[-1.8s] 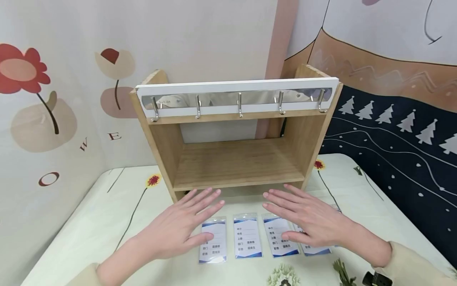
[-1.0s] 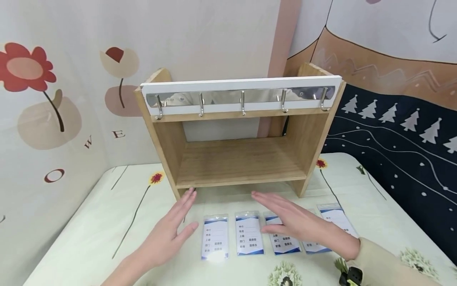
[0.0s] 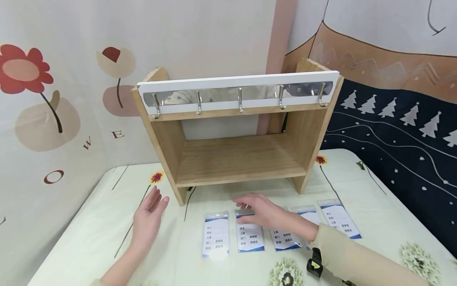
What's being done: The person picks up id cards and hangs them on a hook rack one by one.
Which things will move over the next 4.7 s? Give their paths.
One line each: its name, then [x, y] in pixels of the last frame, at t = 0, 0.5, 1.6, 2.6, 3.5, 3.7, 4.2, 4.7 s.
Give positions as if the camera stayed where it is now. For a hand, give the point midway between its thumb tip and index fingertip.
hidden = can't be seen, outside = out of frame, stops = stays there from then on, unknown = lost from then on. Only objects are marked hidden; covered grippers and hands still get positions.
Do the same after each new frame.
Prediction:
blue and white ID card in clear sleeve: [216, 234] [216, 234] [216, 234] [216, 234] [216, 235] [217, 235] [218, 228] [218, 219]
left hand: [154, 192] [171, 193] stops
right hand: [228, 212] [219, 214] [221, 222] [217, 223] [216, 222] [215, 222] [217, 214] [217, 203]

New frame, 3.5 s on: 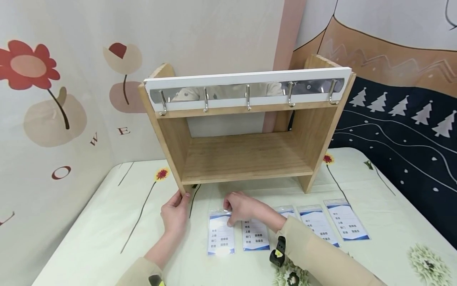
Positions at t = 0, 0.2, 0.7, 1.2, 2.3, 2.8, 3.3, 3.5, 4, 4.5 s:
blue and white ID card in clear sleeve: [221, 233] [222, 233] [223, 226] [223, 217] [224, 201] [224, 192] [222, 182] [221, 178] [217, 169] [211, 161]
right hand: [221, 220] [220, 219] [222, 212] [222, 201] [224, 186] [222, 176] [220, 166] [219, 163] [215, 155] [211, 147]

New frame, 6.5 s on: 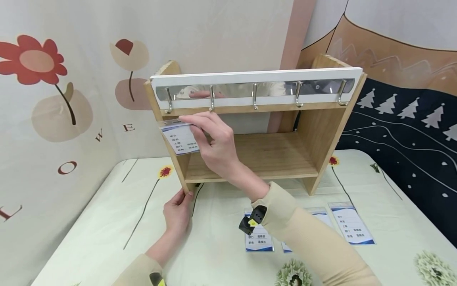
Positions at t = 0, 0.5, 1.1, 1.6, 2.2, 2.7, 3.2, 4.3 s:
blue and white ID card in clear sleeve: [181, 137] [174, 133] [171, 133] [174, 138] [175, 133] stops
right hand: [179, 122] [173, 117] [169, 113] [170, 113] [182, 124] [209, 150] [234, 170] [252, 197]

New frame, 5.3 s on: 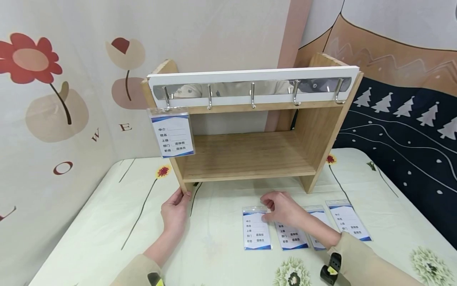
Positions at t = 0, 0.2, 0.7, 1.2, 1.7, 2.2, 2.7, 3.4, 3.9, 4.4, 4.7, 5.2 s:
blue and white ID card in clear sleeve: [256, 229] [256, 229] [256, 229] [256, 229] [255, 222] [253, 218] [251, 210] [250, 195] [247, 176] [243, 161] [240, 155] [229, 143]
right hand: [256, 211] [256, 212] [254, 215] [254, 212] [252, 204] [251, 200] [250, 194] [250, 179] [249, 162] [246, 148] [243, 141] [234, 129]

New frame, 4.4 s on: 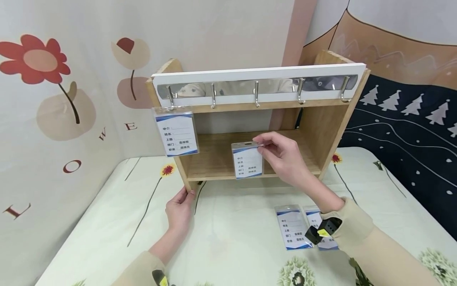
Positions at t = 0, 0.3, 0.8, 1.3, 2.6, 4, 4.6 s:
blue and white ID card in clear sleeve: [247, 160] [243, 154] [233, 143] [222, 134] [216, 130] stops
right hand: [250, 147] [247, 140] [238, 128] [226, 118] [217, 109] [219, 109] [232, 122]

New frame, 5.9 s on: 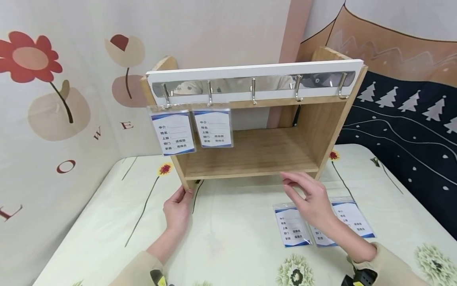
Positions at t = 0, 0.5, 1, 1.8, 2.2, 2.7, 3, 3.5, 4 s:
right hand: [276, 182] [285, 192] [285, 202] [285, 207] [285, 209] [284, 210] [284, 210] [284, 207] [280, 199]

